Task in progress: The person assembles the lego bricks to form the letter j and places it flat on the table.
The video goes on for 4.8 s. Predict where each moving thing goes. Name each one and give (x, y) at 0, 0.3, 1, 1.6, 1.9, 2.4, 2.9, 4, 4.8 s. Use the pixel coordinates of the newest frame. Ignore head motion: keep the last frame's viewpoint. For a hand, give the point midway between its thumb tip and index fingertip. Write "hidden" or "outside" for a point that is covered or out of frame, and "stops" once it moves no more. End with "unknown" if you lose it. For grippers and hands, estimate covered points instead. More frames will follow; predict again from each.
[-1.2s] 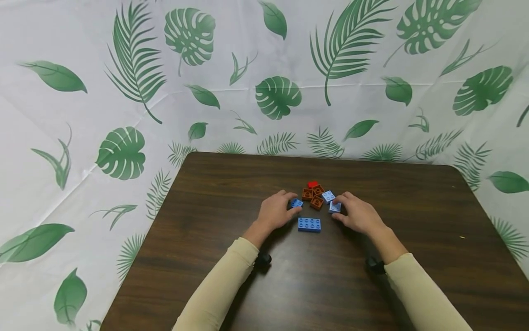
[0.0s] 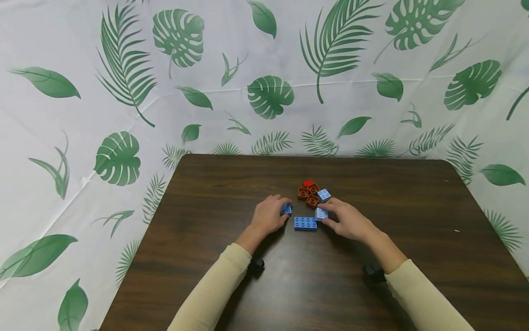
small blue square brick: (286, 210) (284, 210) (284, 209) (284, 209) (284, 208) (292, 216) stops
left hand: (294, 209) (292, 209) (291, 209) (292, 208) (291, 208) (299, 217) stops
right hand: (323, 213) (317, 218) (316, 220) (317, 220) (317, 220) (317, 221) (318, 220) (316, 210) (313, 199)

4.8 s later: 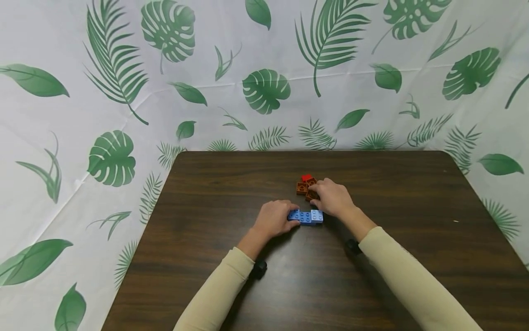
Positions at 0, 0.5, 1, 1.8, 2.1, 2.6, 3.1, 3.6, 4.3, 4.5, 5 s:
orange-brown square brick: (312, 196) (316, 193) (322, 192) (324, 198) (323, 205) (319, 212) stops
right hand: (312, 195) (316, 193) (320, 193) (323, 198) (320, 206) (317, 213) stops

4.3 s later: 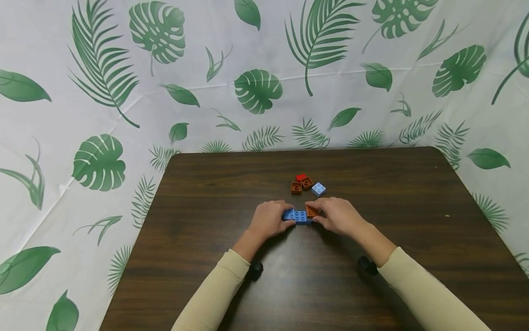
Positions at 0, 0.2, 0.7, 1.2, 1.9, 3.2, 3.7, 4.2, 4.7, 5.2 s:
pale blue square brick: (318, 188) (318, 188) (318, 188) (318, 188) (318, 188) (323, 191) (323, 187) (322, 187) (314, 199) (313, 206)
right hand: (311, 212) (311, 211) (311, 212) (315, 211) (322, 193) (326, 195) (327, 191) (326, 191) (317, 200) (314, 208)

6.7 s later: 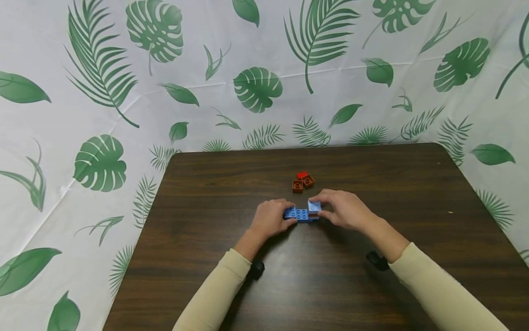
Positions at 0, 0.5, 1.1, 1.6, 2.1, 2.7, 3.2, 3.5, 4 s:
orange-brown square brick: (308, 181) (308, 181) (308, 181) (308, 181) (308, 181) (315, 185) (320, 187) (325, 185) (325, 188)
right hand: (315, 208) (316, 208) (315, 208) (322, 199) (317, 190) (318, 192) (324, 187) stops

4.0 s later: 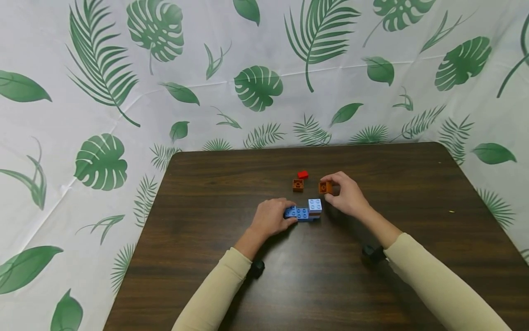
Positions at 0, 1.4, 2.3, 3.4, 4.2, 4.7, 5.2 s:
orange-brown square brick: (326, 187) (317, 197) stops
right hand: (326, 188) (317, 200) (315, 203) (315, 203) (316, 203) (315, 189) (315, 190)

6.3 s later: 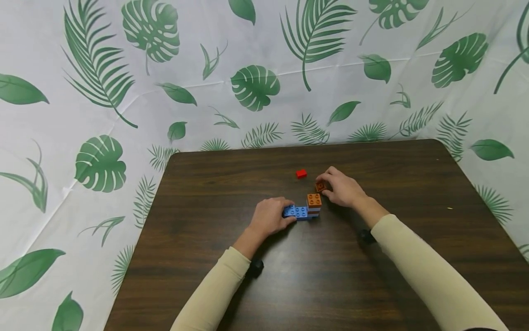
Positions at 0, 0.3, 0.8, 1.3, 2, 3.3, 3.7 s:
orange-brown square brick: (321, 186) (323, 187) (328, 186) (326, 185) (317, 192) (315, 197) (315, 198)
right hand: (321, 187) (324, 187) (329, 188) (324, 188) (318, 194) (316, 199) (315, 200)

